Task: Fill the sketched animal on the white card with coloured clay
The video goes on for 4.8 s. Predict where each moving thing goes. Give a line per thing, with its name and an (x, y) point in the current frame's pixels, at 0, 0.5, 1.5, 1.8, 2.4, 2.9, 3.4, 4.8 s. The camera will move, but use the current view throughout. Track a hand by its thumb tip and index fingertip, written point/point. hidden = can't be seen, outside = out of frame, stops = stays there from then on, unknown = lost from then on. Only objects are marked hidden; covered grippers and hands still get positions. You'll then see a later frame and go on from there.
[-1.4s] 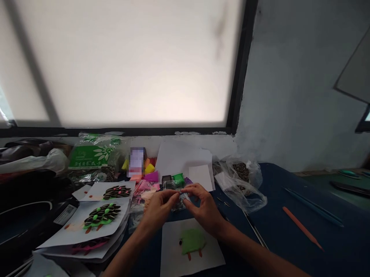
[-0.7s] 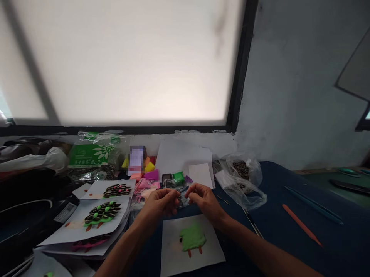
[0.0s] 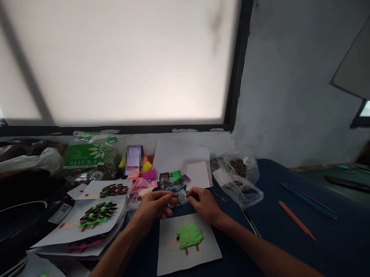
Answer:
left hand: (176, 193)/(173, 196) (177, 190)/(173, 196) (178, 184)/(187, 195) (179, 185)/(188, 196) (183, 195)/(187, 195) (179, 189)/(176, 200) (183, 192)/(176, 208) (166, 222)/(171, 217)
right hand: (189, 198)/(185, 201) (189, 197)/(186, 199) (177, 195)/(179, 188) (176, 196)/(177, 187) (179, 191)/(180, 183) (179, 192)/(180, 196) (178, 199)/(178, 202) (165, 237)/(166, 243)

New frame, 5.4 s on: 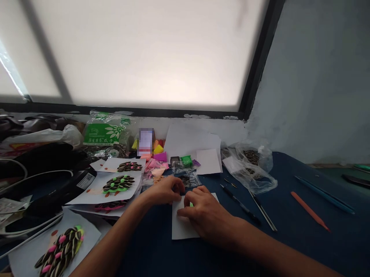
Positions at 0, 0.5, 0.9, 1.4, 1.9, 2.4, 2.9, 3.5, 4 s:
white card with animal sketch: (194, 216) (194, 216) (194, 216) (198, 223) (198, 219) stops
left hand: (179, 200)/(184, 195) (179, 199)/(184, 195) (180, 199)/(184, 195) (184, 186)/(180, 193) (182, 183)/(180, 190) (179, 177)/(180, 183) (179, 180)/(182, 182) stops
right hand: (187, 214)/(179, 218) (191, 209)/(181, 212) (195, 199)/(184, 200) (199, 191)/(192, 190) (202, 182)/(194, 182) (196, 183)/(196, 181) (199, 183)/(195, 184) (200, 186)/(193, 185) (203, 181)/(195, 183)

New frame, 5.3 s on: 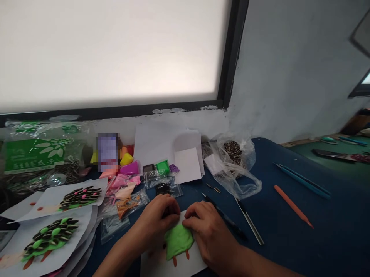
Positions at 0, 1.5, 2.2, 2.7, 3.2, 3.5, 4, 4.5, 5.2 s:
white card with animal sketch: (176, 249) (175, 248) (178, 242) (179, 232) (176, 231) (173, 235) (174, 242) stops
flat green clay piece: (179, 240) (180, 240) (180, 240) (181, 231) (179, 232) (176, 230) (177, 236) stops
tiny brown clay ball: (150, 255) (150, 255) (150, 255) (157, 241) (152, 246) stops
left hand: (174, 216)/(177, 217) (168, 219)/(173, 219) (173, 217)/(174, 219) (179, 210)/(174, 216) (179, 209)/(174, 216) (175, 208)/(174, 214) (173, 213)/(178, 215) (173, 218)/(178, 216) (167, 221)/(178, 216)
right hand: (193, 226)/(181, 229) (199, 224)/(185, 219) (196, 213)/(192, 222) (202, 214)/(192, 198) (201, 214)/(195, 192) (190, 218)/(183, 210) (186, 227)/(186, 232) (183, 232)/(177, 231) (186, 235)/(182, 242)

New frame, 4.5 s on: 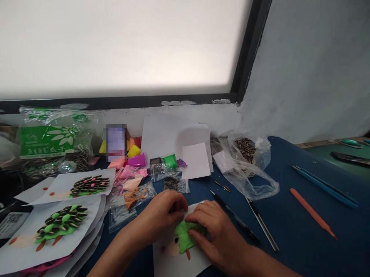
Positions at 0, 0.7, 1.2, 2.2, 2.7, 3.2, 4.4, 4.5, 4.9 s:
flat green clay piece: (187, 235) (186, 236) (190, 244) (188, 239) (188, 239) (188, 237) (193, 257) (193, 262) (194, 258)
left hand: (180, 214)/(185, 213) (174, 216)/(186, 213) (173, 216)/(186, 213) (175, 213)/(184, 212) (175, 264)/(185, 229) (175, 263)/(184, 233) (177, 258)/(185, 229) (177, 252)/(185, 228) (175, 260)/(185, 227)
right hand: (190, 230)/(185, 228) (195, 234)/(191, 241) (195, 243)/(186, 247) (195, 237)/(187, 238) (192, 237)/(188, 241) (192, 235)/(189, 242) (196, 249)/(191, 259) (194, 253)/(192, 263) (204, 257)/(191, 263)

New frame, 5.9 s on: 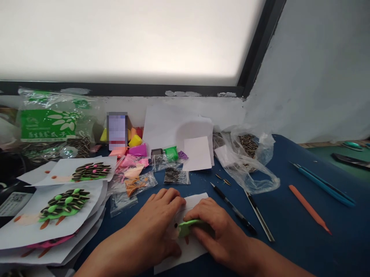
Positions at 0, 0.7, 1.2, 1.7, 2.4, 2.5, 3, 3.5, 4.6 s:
flat green clay piece: (188, 225) (193, 250) (192, 240) (195, 248) stops
black pen: (234, 209) (234, 209) (234, 209) (234, 209) (222, 186) (221, 186) (221, 205) (208, 200) (204, 221)
left hand: (173, 249)/(184, 221) (160, 245)/(185, 225) (158, 247)/(184, 223) (169, 208)/(182, 201) (178, 198)/(178, 201) (179, 197)/(178, 201) (178, 200)/(179, 201) (178, 201)/(180, 202) (175, 202)/(179, 202)
right hand: (195, 226)/(186, 229) (209, 251)/(192, 251) (205, 238)/(191, 234) (223, 206)/(218, 208) (233, 194)/(227, 195) (232, 194)/(225, 193) (203, 207)/(198, 192) (190, 203)/(195, 212) (187, 218)/(187, 228)

